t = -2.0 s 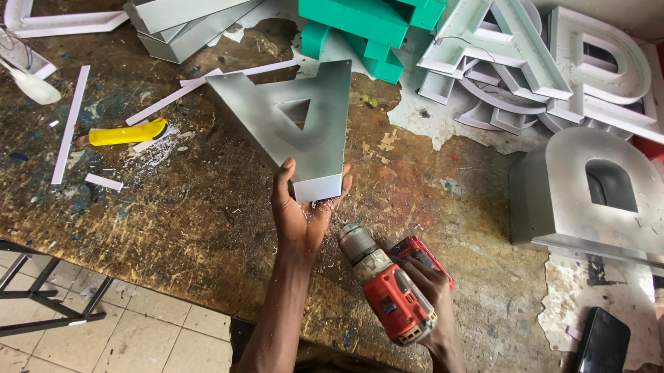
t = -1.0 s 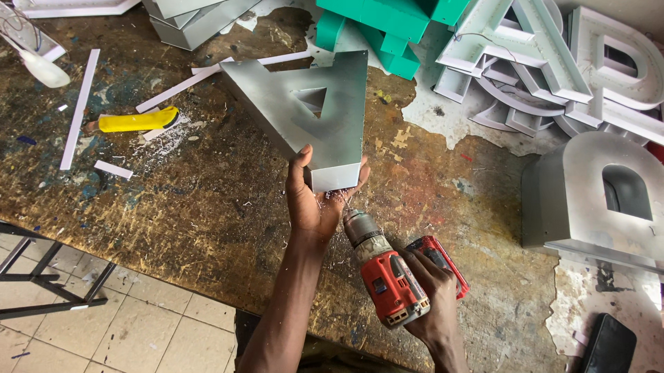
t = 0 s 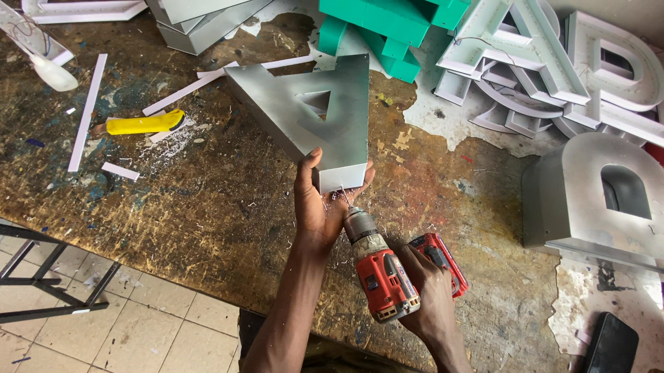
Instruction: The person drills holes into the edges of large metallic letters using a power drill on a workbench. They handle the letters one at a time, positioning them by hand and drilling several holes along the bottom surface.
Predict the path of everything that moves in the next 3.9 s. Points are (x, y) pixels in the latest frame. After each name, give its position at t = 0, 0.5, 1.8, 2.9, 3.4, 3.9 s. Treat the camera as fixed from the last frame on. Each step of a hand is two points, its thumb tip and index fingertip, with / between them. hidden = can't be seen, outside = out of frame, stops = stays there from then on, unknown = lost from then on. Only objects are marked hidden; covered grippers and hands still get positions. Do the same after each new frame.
red cordless power drill: (387, 273) (383, 270) (380, 274) (374, 274) stops
left hand: (318, 153)/(336, 143) (314, 156)/(326, 144) (314, 157)/(331, 146) (315, 157)/(339, 149) (314, 160)/(345, 151) (315, 161)/(346, 153)
right hand: (388, 274)/(385, 250) (386, 273)/(390, 272) (382, 272)/(395, 281) (379, 273)/(384, 277) (377, 272)/(383, 276) (379, 271)/(388, 280)

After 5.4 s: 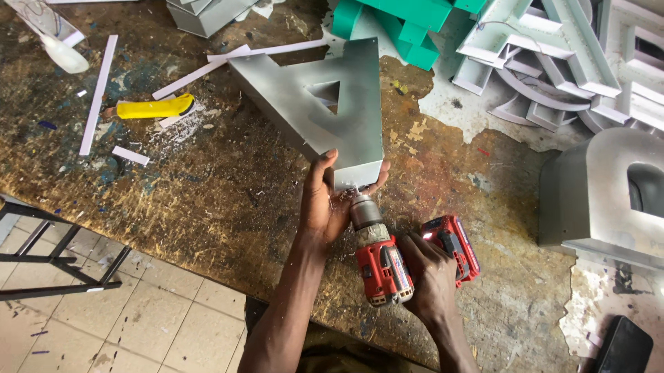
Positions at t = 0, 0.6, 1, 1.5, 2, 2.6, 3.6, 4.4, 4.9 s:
red cordless power drill: (387, 261) (393, 264) (390, 261) (398, 257) (410, 257) (408, 267) (395, 256) (408, 259) (398, 266)
left hand: (334, 156)/(359, 152) (333, 151)/(370, 142) (336, 152)/(375, 143) (342, 158)/(369, 148) (341, 160)/(365, 148) (333, 156)/(368, 149) (340, 161)/(362, 147) (337, 159)/(367, 151) (339, 155)/(370, 144)
right hand: (394, 257)/(396, 257) (399, 262)/(406, 265) (399, 264)/(401, 263) (403, 261)/(405, 259) (413, 257)/(413, 254) (409, 268)/(413, 261) (398, 258)/(403, 253) (412, 261)/(416, 260) (405, 267)/(404, 256)

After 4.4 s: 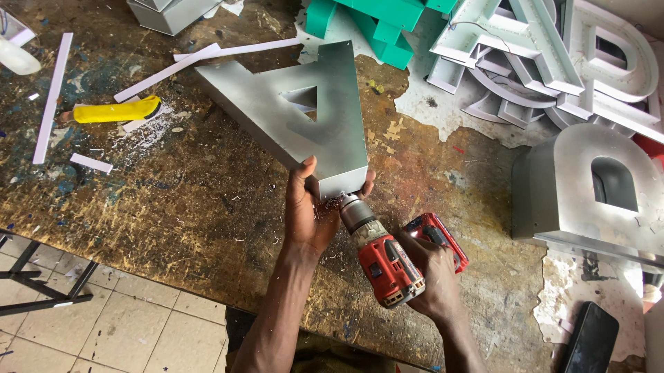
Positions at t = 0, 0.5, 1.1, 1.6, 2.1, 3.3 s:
silver metallic letter A: (310, 124) (315, 120) (307, 122) (308, 122) (309, 113) (324, 141)
red cordless power drill: (388, 259) (379, 266) (383, 254) (389, 254) (473, 249) (486, 241)
left hand: (313, 161)/(343, 151) (314, 157)/(346, 145) (317, 163)/(339, 146) (315, 161)/(343, 145) (289, 137)/(330, 132) (331, 186)/(332, 183)
right hand: (392, 261)/(396, 259) (386, 267)/(385, 256) (382, 257)/(385, 247) (397, 263)/(405, 252) (437, 250)/(441, 241) (455, 236)/(457, 228)

